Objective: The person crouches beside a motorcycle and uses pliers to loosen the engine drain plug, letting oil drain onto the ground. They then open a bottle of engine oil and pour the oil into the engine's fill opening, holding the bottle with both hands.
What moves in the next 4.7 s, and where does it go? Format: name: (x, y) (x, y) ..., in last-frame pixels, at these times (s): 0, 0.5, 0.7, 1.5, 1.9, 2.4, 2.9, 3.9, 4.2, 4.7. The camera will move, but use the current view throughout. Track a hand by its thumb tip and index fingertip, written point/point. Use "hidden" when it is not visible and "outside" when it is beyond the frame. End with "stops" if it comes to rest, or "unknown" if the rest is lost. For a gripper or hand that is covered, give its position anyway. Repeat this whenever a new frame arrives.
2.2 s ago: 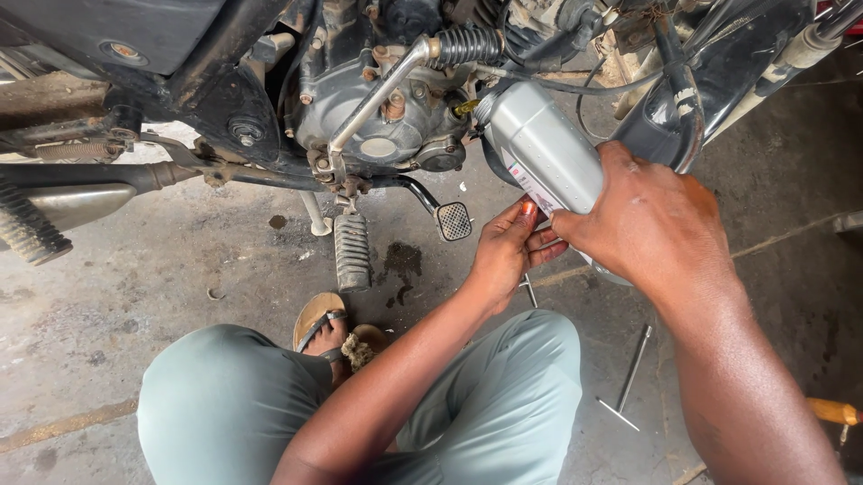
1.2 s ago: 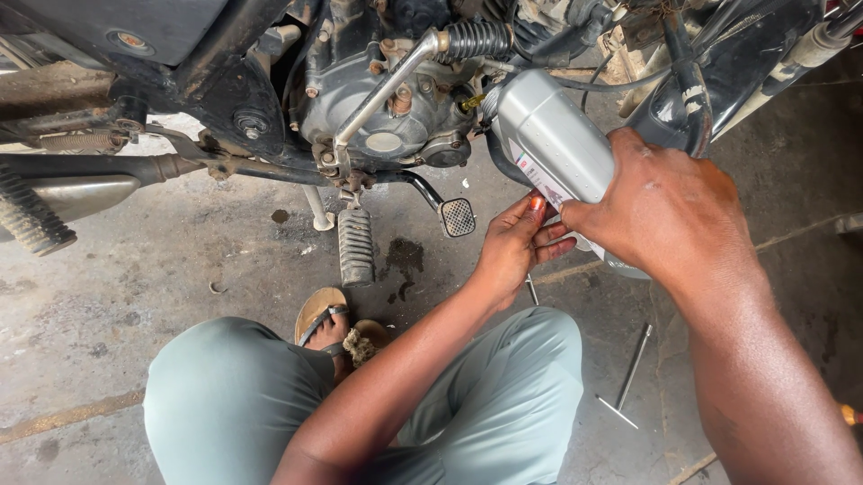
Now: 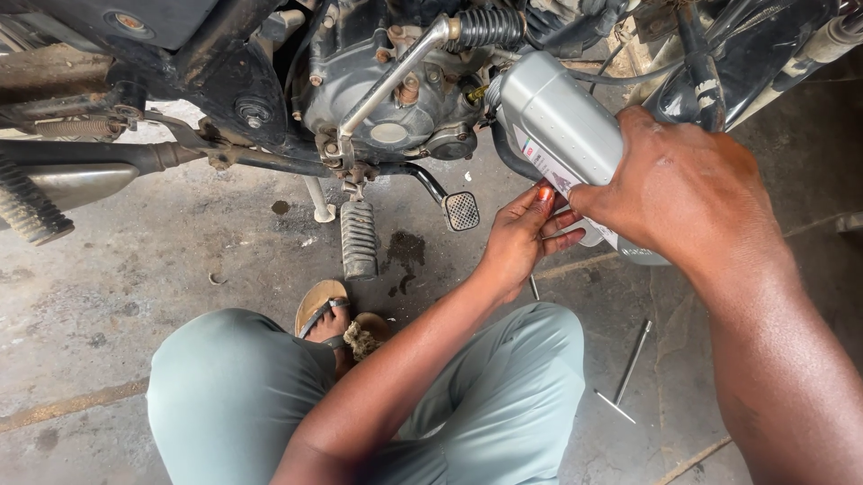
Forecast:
grey plastic engine oil bottle: (576, 150) (572, 145) (573, 143) (577, 139) (574, 139) (575, 133) (574, 122) (571, 109) (570, 104) (568, 101)
left hand: (545, 196)/(568, 187) (545, 193)/(570, 184) (546, 193)/(569, 179) (543, 187)/(567, 175) (541, 183)/(565, 172) (542, 172)/(565, 158) (553, 164)/(570, 142) (566, 158)/(579, 123) (568, 150)/(584, 118) (566, 147)/(579, 111)
right hand: (585, 201)/(638, 135) (580, 195)/(634, 131) (582, 191)/(634, 129) (582, 183)/(633, 112) (579, 184)/(626, 111) (578, 177)/(629, 104) (572, 173)/(625, 97) (564, 165)/(614, 94) (556, 162)/(605, 91) (560, 160)/(610, 89)

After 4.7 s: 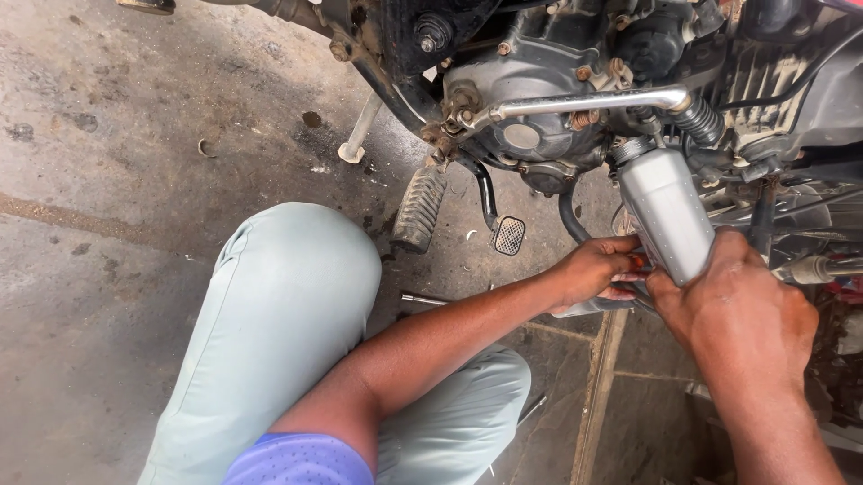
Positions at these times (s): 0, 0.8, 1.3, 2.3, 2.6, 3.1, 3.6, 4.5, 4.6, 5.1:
grey plastic engine oil bottle: (674, 237) (687, 227) (688, 226) (685, 224) (686, 224) (708, 231) (706, 229) (694, 222) (692, 222) (699, 221)
left hand: (635, 264)/(654, 243) (647, 261)/(666, 246) (651, 260)/(670, 247) (656, 261)/(675, 249) (655, 260)/(676, 246) (657, 261)/(679, 249) (657, 261)/(680, 247) (662, 264)/(685, 245) (665, 263)/(686, 245) (669, 260)/(690, 241)
right hand: (657, 280)/(732, 258) (666, 271)/(747, 251) (664, 274)/(748, 251) (656, 273)/(744, 248) (658, 274)/(745, 249) (677, 267)/(771, 248) (675, 264)/(764, 245) (662, 270)/(757, 236) stops

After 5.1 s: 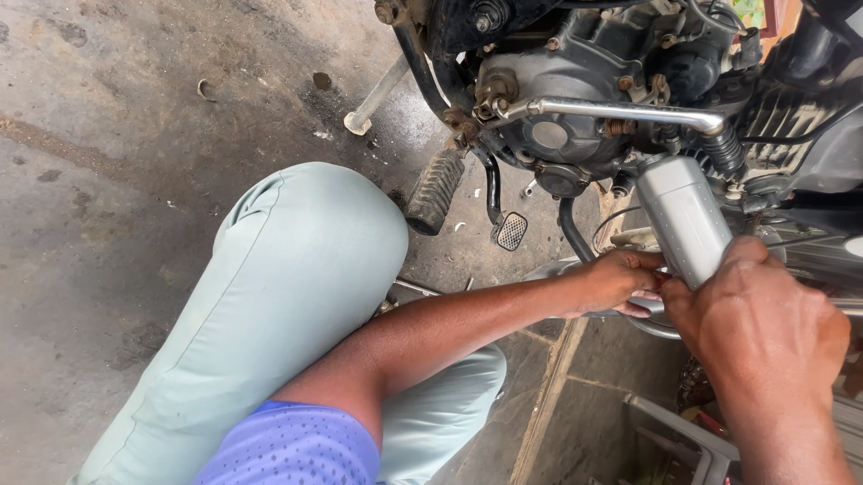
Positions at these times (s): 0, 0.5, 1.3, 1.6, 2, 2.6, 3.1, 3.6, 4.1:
grey plastic engine oil bottle: (696, 248) (704, 244) (718, 243) (715, 241) (708, 241) (704, 240) (706, 239) (708, 241) (700, 252)
left hand: (655, 280)/(674, 266) (664, 280)/(679, 267) (666, 284)/(686, 273) (668, 283)/(687, 274) (669, 283)/(692, 268) (669, 285)/(692, 270) (670, 284)/(688, 275) (669, 287)/(685, 280) (665, 298)/(686, 291)
right hand: (664, 286)/(756, 271) (680, 286)/(765, 271) (709, 280)/(790, 259) (706, 280)/(784, 266) (692, 281)/(772, 270) (690, 281)/(768, 267) (689, 279)/(768, 263) (692, 281)/(770, 267) (700, 289)/(768, 275)

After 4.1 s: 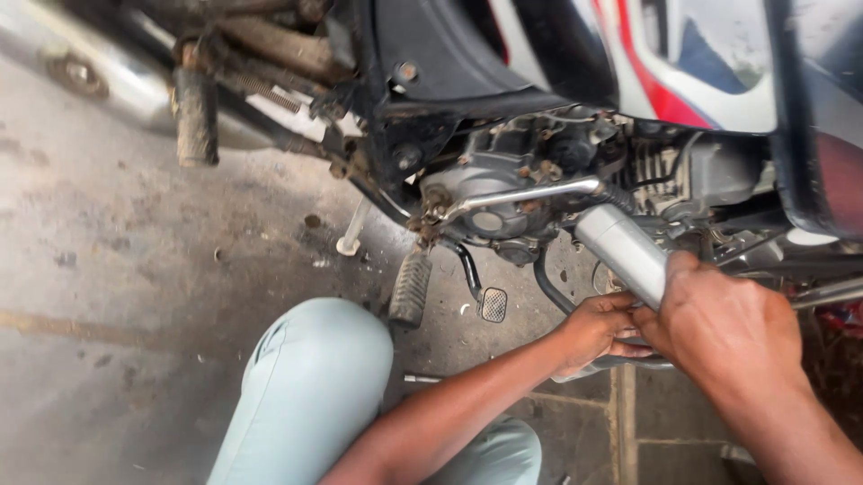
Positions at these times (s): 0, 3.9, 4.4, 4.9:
grey plastic engine oil bottle: (642, 272) (609, 295) (623, 305) (629, 305)
left hand: (639, 319)/(658, 305) (590, 347)/(605, 346) (606, 332)/(620, 333) (606, 334)/(621, 336)
right hand: (637, 312)/(691, 282) (641, 313)/(645, 301) (657, 324)/(674, 306) (656, 331)/(681, 311)

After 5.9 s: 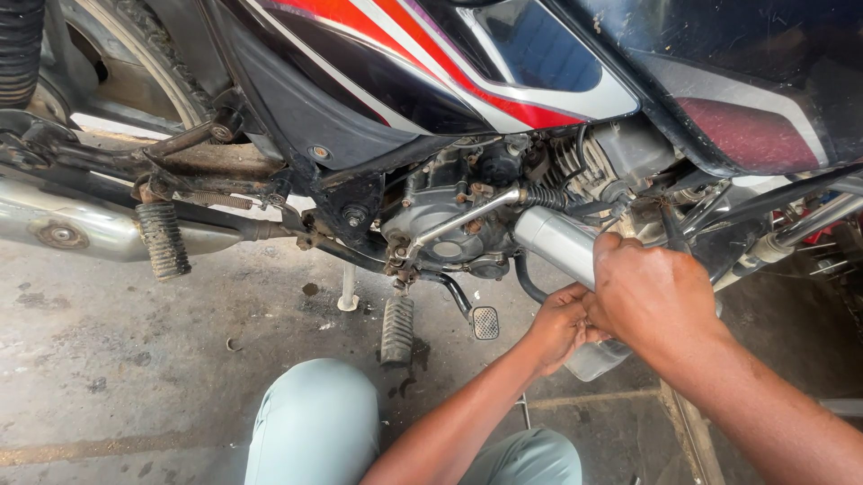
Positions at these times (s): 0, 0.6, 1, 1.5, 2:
grey plastic engine oil bottle: (588, 267) (585, 266) (586, 265) (576, 272) (572, 341)
left hand: (593, 305)/(607, 299) (592, 300)/(607, 293) (588, 299)/(607, 290) (551, 297)/(565, 284) (555, 352)/(560, 312)
right hand: (604, 292)/(622, 262) (603, 278)/(615, 257) (602, 290)/(620, 260) (580, 304)/(619, 278) (569, 379)/(576, 346)

